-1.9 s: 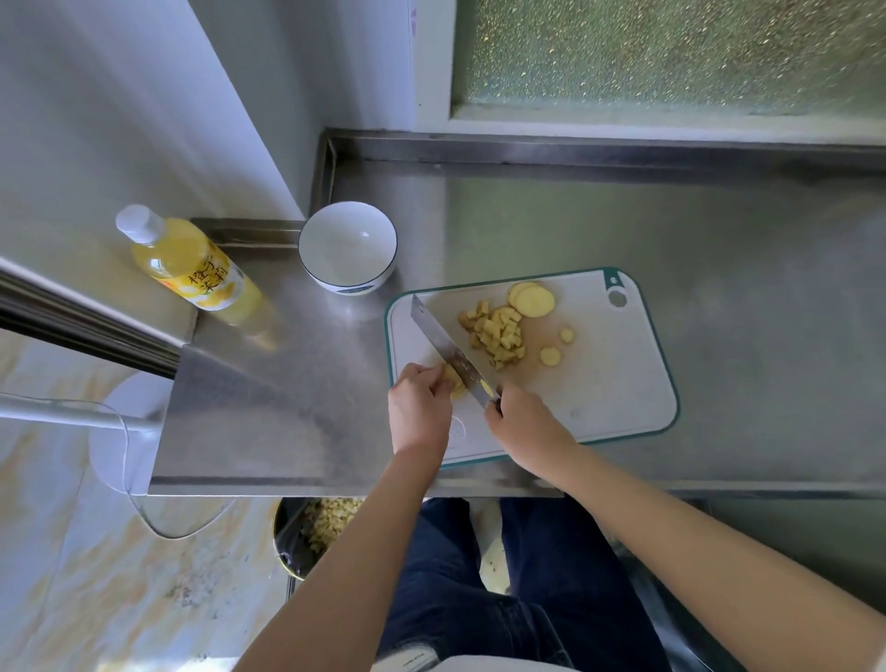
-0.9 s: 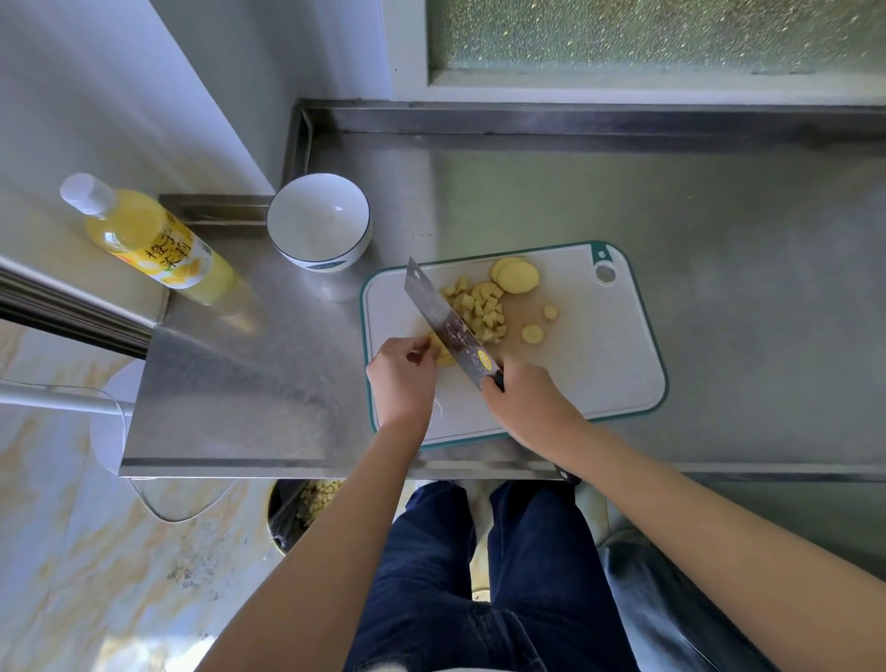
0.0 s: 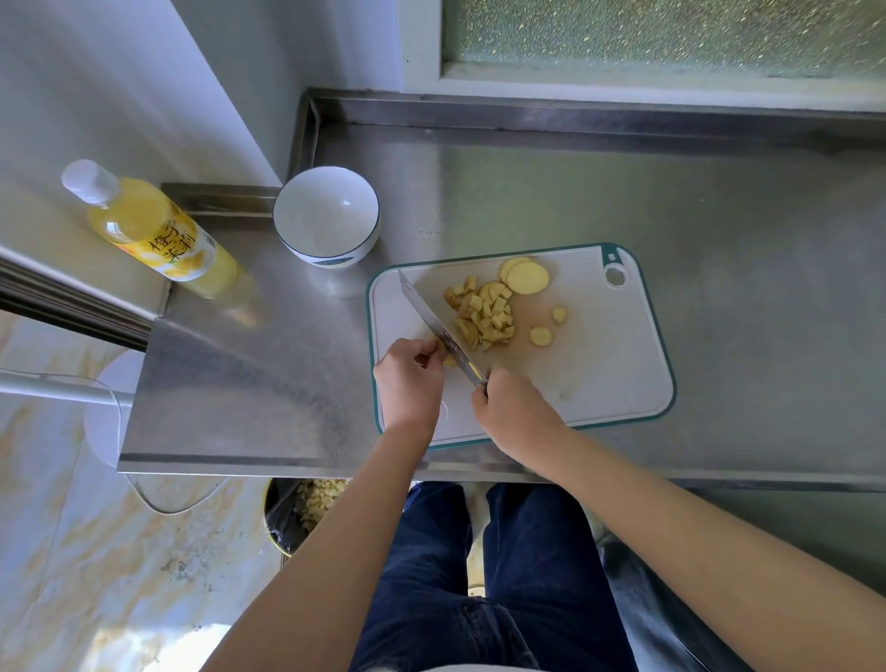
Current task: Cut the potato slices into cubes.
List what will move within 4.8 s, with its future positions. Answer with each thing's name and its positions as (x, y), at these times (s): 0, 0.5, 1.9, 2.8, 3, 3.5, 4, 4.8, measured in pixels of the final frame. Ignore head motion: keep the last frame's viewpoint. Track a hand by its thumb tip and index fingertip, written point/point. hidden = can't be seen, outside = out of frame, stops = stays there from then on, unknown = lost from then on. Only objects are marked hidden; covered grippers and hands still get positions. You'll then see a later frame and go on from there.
cleaver with black handle: (460, 355) (507, 317) (615, 289) (617, 297) (614, 297) (614, 299) (615, 308) (521, 319)
bunch of potato strips: (448, 353) (467, 336) hidden (505, 324) stops
stack of round potato slices: (527, 277) (527, 277) (527, 277) (527, 277) (527, 277) (524, 279) (539, 280) (417, 308)
tiny round potato slice: (559, 313) (559, 313) (559, 313) (512, 262) (513, 280) hidden hidden hidden
left hand: (436, 348)/(435, 344) (443, 346)/(444, 339) (531, 266)/(531, 249) (519, 263)/(524, 262) (529, 273)/(525, 276) (533, 278)/(513, 253) (544, 282)/(534, 265) (423, 307)/(405, 303)
right hand: (481, 382)/(489, 397) (524, 350)/(528, 366) (618, 327)/(629, 341) (620, 335)/(631, 349) (618, 335)/(627, 350) (617, 336)/(621, 353) (616, 345)/(625, 362) (531, 354)/(549, 368)

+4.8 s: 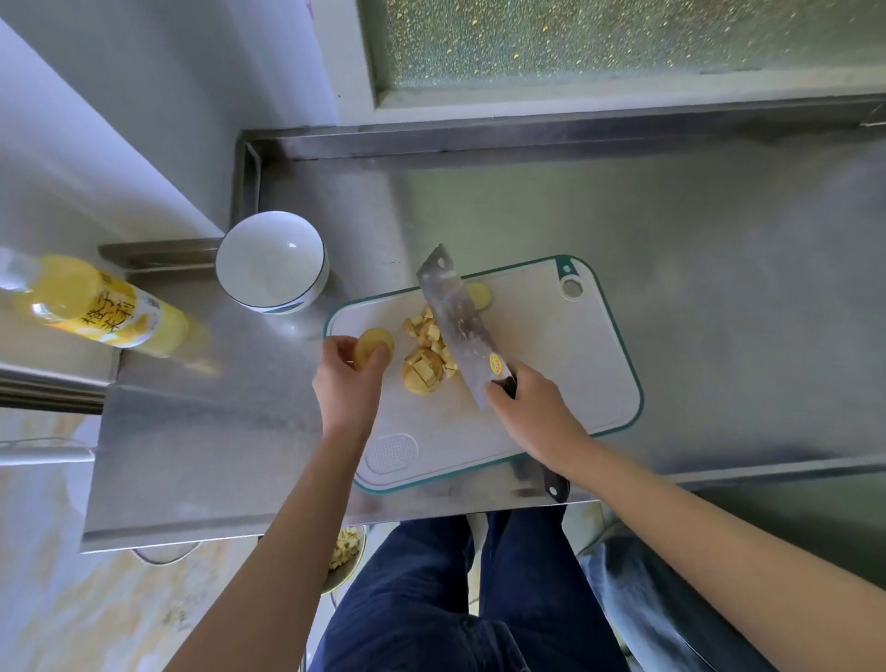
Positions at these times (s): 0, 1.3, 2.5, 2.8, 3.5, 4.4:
cleaver with black handle: (476, 349) (535, 308) (551, 321) (548, 329) (491, 346) (490, 348)
stack of round potato slices: (374, 348) hidden hidden hidden (396, 377) (431, 394)
large round potato slice: (478, 295) (478, 295) (477, 275) (434, 322) (427, 399) hidden
left hand: (379, 346)/(360, 344) (449, 297)/(437, 280) (455, 273)/(460, 269) (423, 320)/(431, 310) (399, 372)/(376, 347) (451, 405)/(423, 366)
right hand: (491, 383)/(509, 397) (542, 349)/(551, 361) (552, 362)/(564, 374) (554, 370)/(562, 379) (505, 382)/(516, 394) (504, 387)/(509, 398)

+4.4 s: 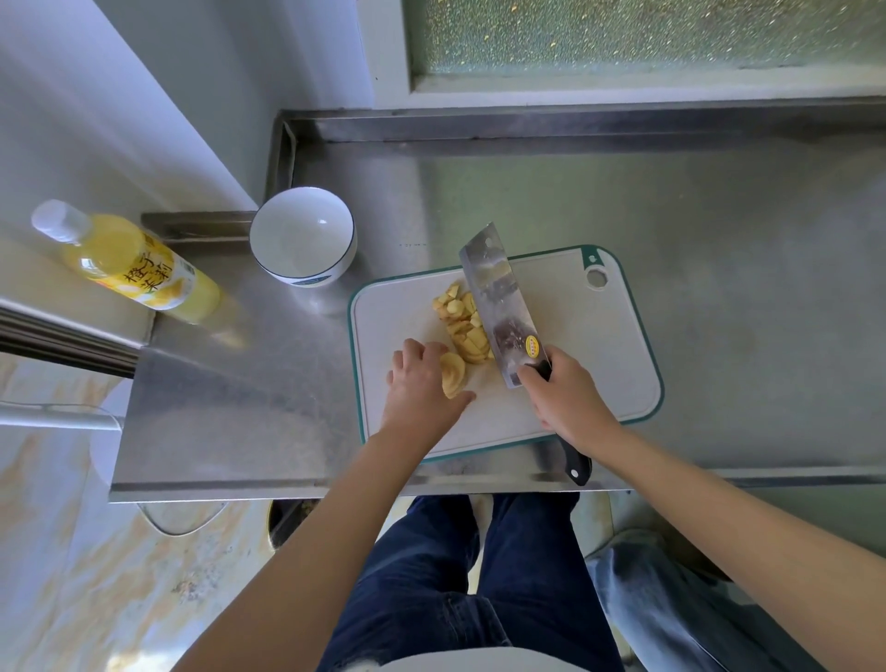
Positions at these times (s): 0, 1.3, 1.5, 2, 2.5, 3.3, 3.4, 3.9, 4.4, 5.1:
cleaver with black handle: (512, 328) (471, 349) (463, 353) (462, 354) (457, 351) (447, 349) stops
stack of round potato slices: (450, 373) (428, 353) stops
left hand: (470, 385)/(444, 346) (419, 348)/(407, 340) (419, 350)/(410, 345) (422, 349)/(414, 344) (420, 349)/(410, 346) (420, 354)/(414, 349) stops
right hand: (524, 369)/(529, 379) (488, 383)/(499, 399) (477, 383)/(480, 395) (477, 384)/(483, 396) (472, 379)/(477, 389) (463, 378)/(472, 384) (463, 376)/(471, 384) (453, 378)/(459, 383) (456, 378)/(462, 384) (461, 380)/(466, 389)

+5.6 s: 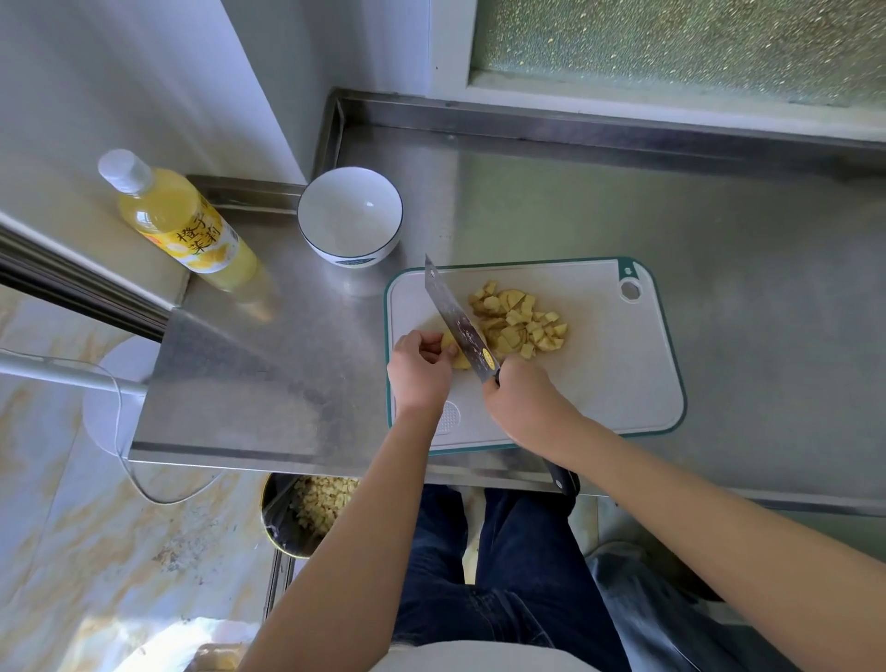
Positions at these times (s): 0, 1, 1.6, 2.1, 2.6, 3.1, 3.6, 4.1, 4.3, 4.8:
cleaver with black handle: (475, 344) (465, 342) (475, 334) (465, 347) (457, 345) (464, 341) (528, 297) (545, 317) (548, 321) (553, 324)
stack of round potato slices: (455, 349) (457, 349) (456, 350) (459, 349) (464, 344) (470, 340) (474, 338) (484, 336) stops
left hand: (446, 349)/(440, 343) (450, 348)/(443, 344) (444, 348)/(439, 343) (438, 349)/(441, 346) (440, 353)/(446, 350) (442, 351)/(445, 349) (476, 331)/(443, 317) (480, 335)/(460, 320) (481, 332)/(459, 318) (475, 340)/(467, 323)
right hand: (491, 375)/(491, 385) (482, 373)/(487, 380) (490, 365)/(495, 373) (481, 375)/(484, 381) (475, 371)/(480, 372) (478, 366)/(482, 374) (535, 334)/(542, 345) (551, 354)/(558, 360) (551, 356)/(563, 367) (560, 362)/(570, 369)

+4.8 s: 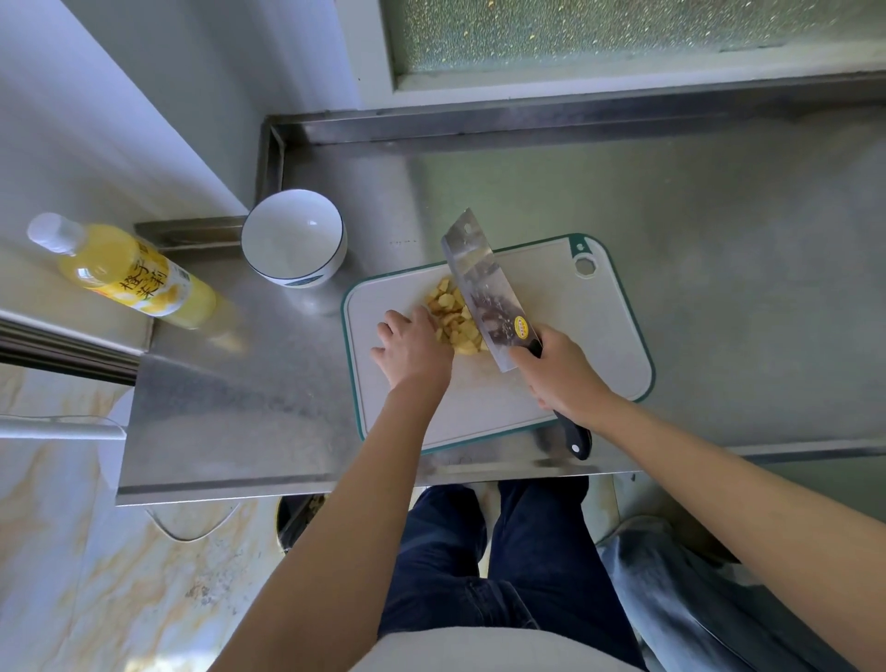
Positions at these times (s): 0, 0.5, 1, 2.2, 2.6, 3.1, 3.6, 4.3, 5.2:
cleaver with black handle: (500, 313) (474, 329) (451, 344) (436, 345) (438, 339) (448, 334) (447, 348) (434, 344) (426, 346)
stack of round potato slices: (442, 334) (428, 354) (422, 355) (420, 356) (420, 354) (426, 353) (430, 358) stops
left hand: (436, 340)/(426, 324) (442, 362)/(404, 321) (434, 370)/(411, 338) (425, 368)/(417, 360) (426, 367)/(418, 356) (430, 360)/(420, 341) (416, 353)/(411, 343) stops
right hand: (514, 349)/(521, 355) (493, 357)/(500, 373) (476, 369)/(485, 382) (461, 367)/(467, 372) (463, 359)/(468, 366) (468, 359)/(474, 367) (470, 369)/(480, 383) (459, 369)/(469, 383) (447, 370)/(454, 383)

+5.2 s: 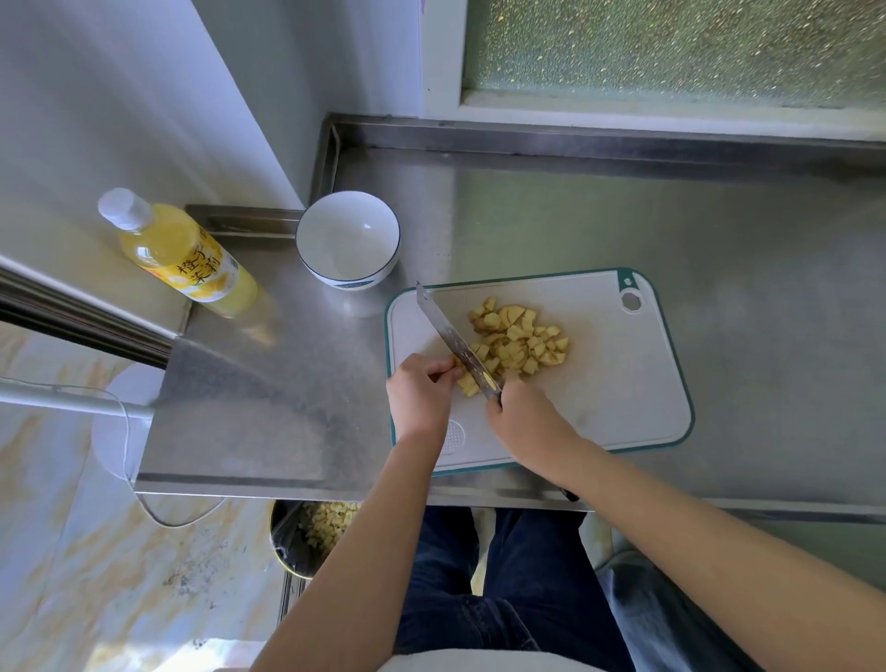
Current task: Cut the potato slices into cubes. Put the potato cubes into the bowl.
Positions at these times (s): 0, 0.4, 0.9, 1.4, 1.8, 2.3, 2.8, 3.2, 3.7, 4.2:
cleaver with black handle: (472, 364) (485, 360) (499, 356) (544, 335) (533, 329) (543, 335) (566, 299) (504, 315) (503, 340) (530, 331)
white bowl with dark rim: (347, 240) (347, 240) (347, 240) (347, 240) (349, 238) (366, 258) (399, 305) stops
left hand: (456, 369)/(447, 364) (459, 371)/(453, 361) (439, 368)/(438, 347) (392, 316)/(389, 276) (370, 295)/(365, 261) (374, 326)/(378, 316) (412, 364)/(415, 353) (493, 332)/(489, 292) (421, 326)/(388, 286) (398, 331)/(386, 293)
right hand: (490, 391)/(497, 405) (504, 390)/(505, 398) (516, 386)/(527, 399) (550, 370)/(557, 378) (550, 346)/(566, 346) (557, 357)/(588, 342) (573, 332)/(610, 319) (514, 364)/(547, 331) (524, 381)/(548, 341) (550, 372)/(577, 350)

